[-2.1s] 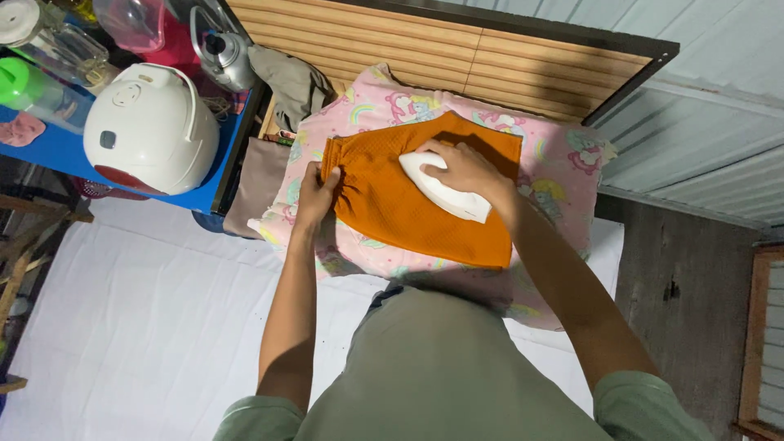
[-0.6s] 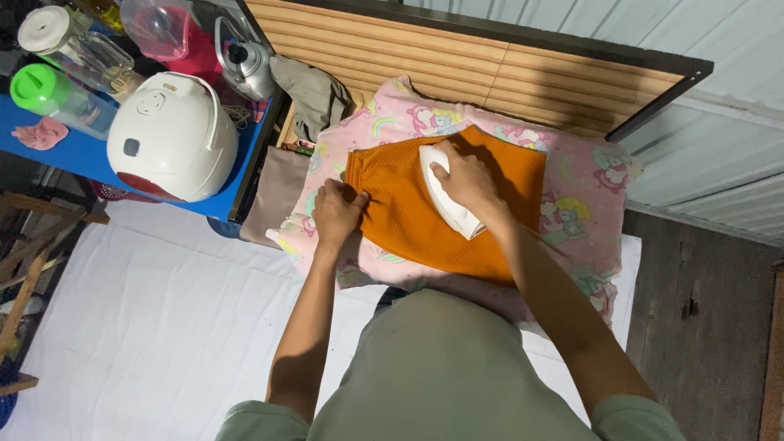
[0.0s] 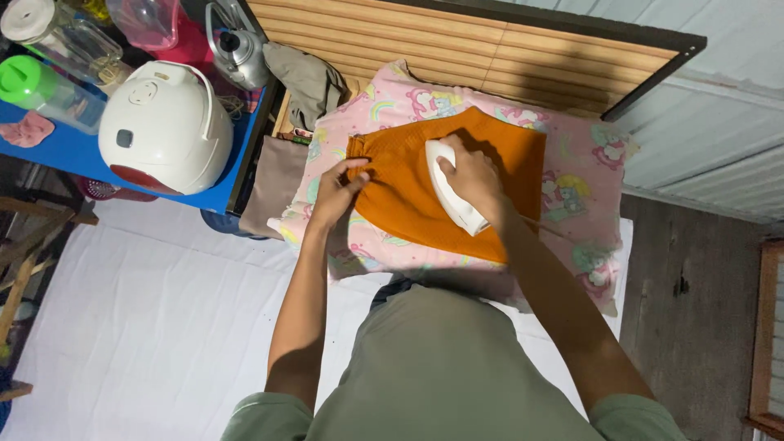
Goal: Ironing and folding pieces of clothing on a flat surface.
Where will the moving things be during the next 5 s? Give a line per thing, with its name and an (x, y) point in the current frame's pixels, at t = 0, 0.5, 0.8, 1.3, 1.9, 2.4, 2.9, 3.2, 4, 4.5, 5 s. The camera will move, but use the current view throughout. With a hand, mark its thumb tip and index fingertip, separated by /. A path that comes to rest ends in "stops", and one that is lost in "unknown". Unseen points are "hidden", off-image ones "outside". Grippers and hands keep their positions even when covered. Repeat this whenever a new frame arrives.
white clothes iron: (456, 187) (471, 203) (474, 202) (473, 202) (506, 183) (512, 221) (480, 163) (466, 224) (443, 180) (431, 212) (423, 177)
orange shorts: (443, 186) (442, 174) (445, 174) (462, 181) stops
left hand: (367, 176)/(367, 164) (368, 188)/(371, 160) (377, 191)/(362, 156) (450, 202)/(445, 188) (509, 176)/(494, 152) (513, 221)/(504, 201) (483, 149)/(467, 131) (470, 220)/(454, 199) (444, 168)/(433, 148) (432, 206)/(416, 186) (425, 162)/(410, 145)
right hand: (438, 161)/(443, 142) (458, 172)/(469, 157) (462, 168)/(475, 156) (565, 230)/(561, 216) (604, 251)/(603, 243) (550, 240)/(550, 220) (527, 249)/(529, 220) (530, 252)/(530, 225) (547, 215)/(546, 206) (517, 213)/(530, 192) (520, 212)/(534, 192)

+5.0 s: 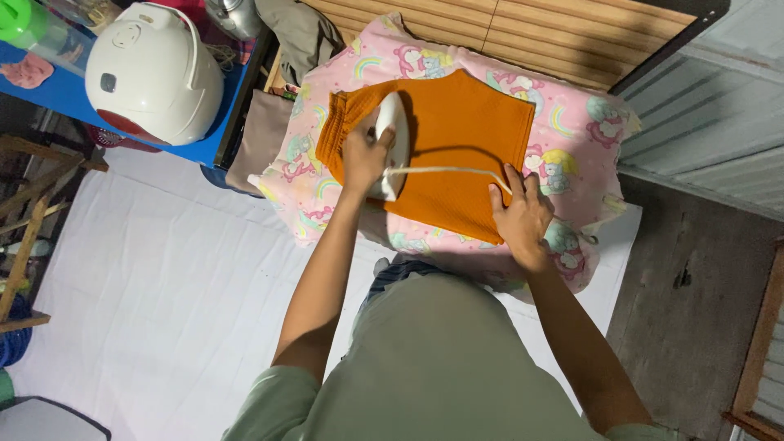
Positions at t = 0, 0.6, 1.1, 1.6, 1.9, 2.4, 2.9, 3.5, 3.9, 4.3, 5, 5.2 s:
white clothes iron: (391, 145) (394, 145) (397, 146) (389, 181) (402, 133) (429, 174) (490, 190) (594, 142) (615, 100) (580, 135) stops
left hand: (391, 129)/(379, 110) (394, 126)/(383, 109) (398, 125)/(392, 109) (386, 166)/(371, 151) (401, 109)/(396, 94) (423, 156)/(421, 142) (490, 178)/(487, 158) (586, 135)/(580, 128) (594, 147)/(594, 118) (572, 176)/(571, 152) (452, 162)/(456, 149) (366, 144)/(359, 127)
right hand: (492, 188)/(508, 167) (495, 189)/(509, 167) (498, 189)/(511, 168) (497, 192)/(510, 169) (500, 190)/(514, 169) (505, 189)/(512, 169) (523, 201)/(528, 185) (594, 224)/(591, 217) (598, 235)/(597, 222) (552, 253)/(545, 231) (544, 245)/(547, 249) (547, 244)/(550, 250)

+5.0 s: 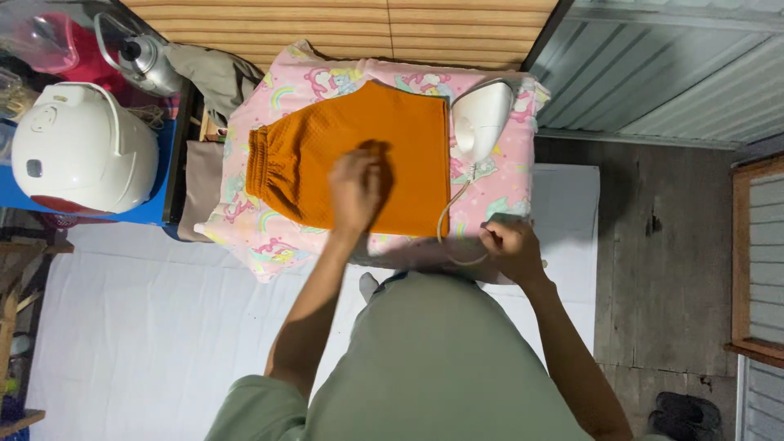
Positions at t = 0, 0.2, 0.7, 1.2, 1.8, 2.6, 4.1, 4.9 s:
orange shorts: (350, 159) (350, 159) (360, 166) (343, 166) (332, 169) (316, 184) (353, 179) (349, 178)
left hand: (374, 171)/(374, 159) (288, 172)/(275, 157) (275, 174)/(256, 167) (252, 177)/(240, 164) (251, 218)/(247, 187) (173, 155)/(170, 148) (281, 144)/(268, 119) (279, 139)/(266, 106)
right hand: (481, 232)/(486, 235) (480, 231)/(486, 236) (454, 234)/(457, 232) (412, 242)/(423, 220) (407, 236)/(402, 218) (438, 122)/(462, 100) (387, 126)/(382, 111) (325, 184)/(315, 150)

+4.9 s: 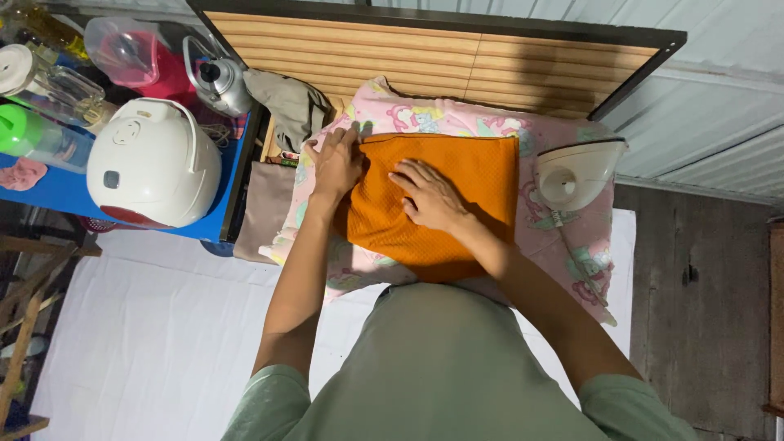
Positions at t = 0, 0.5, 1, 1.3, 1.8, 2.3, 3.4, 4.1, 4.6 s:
left hand: (363, 159)/(357, 126) (343, 164)/(326, 174) (343, 196)/(323, 149) (346, 193)/(322, 156) (350, 198)/(324, 154) (372, 200)/(367, 166) (460, 169)/(465, 145) (502, 178)/(507, 148) (435, 191)/(433, 161)
right hand: (403, 205)/(397, 171) (392, 204)/(386, 170) (383, 218)/(379, 179) (377, 227)/(370, 179) (372, 234)/(363, 192) (414, 212)/(421, 178) (502, 222)/(516, 205) (494, 237)/(512, 216) (498, 241)/(499, 229)

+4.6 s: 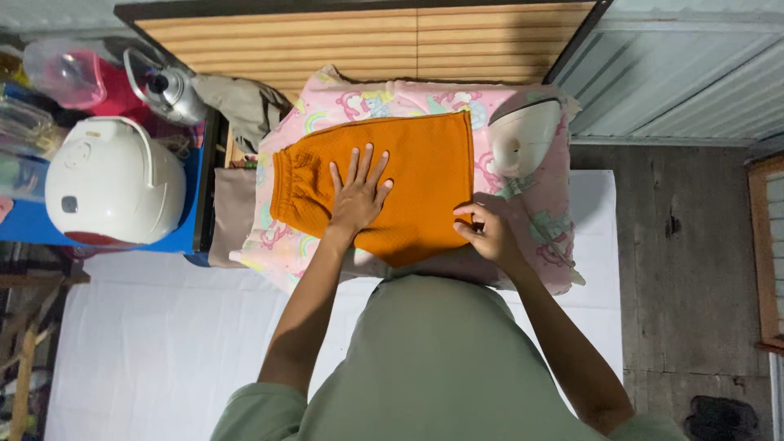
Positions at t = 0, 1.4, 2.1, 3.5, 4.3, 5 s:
orange shorts: (380, 185) (371, 185) (376, 169) stops
left hand: (389, 185)/(383, 154) (342, 241)/(338, 214) (342, 196)/(334, 195) (382, 193)/(363, 176) (362, 187)/(344, 180) (349, 191)/(336, 182)
right hand: (457, 226)/(457, 214) (433, 242)/(434, 222) (453, 186)/(465, 172) (409, 208)/(400, 188) (418, 202)/(414, 172) (386, 199)/(375, 172)

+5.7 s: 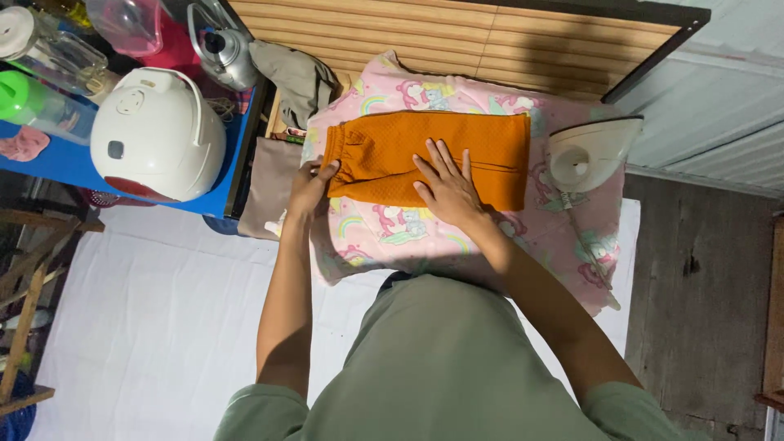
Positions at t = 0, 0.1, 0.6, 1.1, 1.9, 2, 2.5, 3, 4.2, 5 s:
orange shorts: (429, 159) (427, 160) (428, 158) (427, 161) (431, 160) (430, 159) (467, 157) (468, 162) (476, 164) (440, 180)
left hand: (331, 162)/(319, 160) (332, 165)/(329, 164) (337, 165)/(325, 164) (331, 162)/(322, 156) (353, 157)/(337, 135) (351, 154)/(335, 129) (427, 150)/(402, 106) (485, 168)/(465, 127) (455, 165)/(445, 138) (412, 171)/(407, 142)
right hand: (417, 185)/(415, 157) (412, 188)/(411, 157) (408, 191)/(390, 164) (389, 192)/(377, 167) (391, 190)/(391, 153) (418, 188)/(417, 159) (436, 199)/(435, 184) (495, 205)/(499, 183) (510, 201)/(526, 169) (460, 205)/(458, 170)

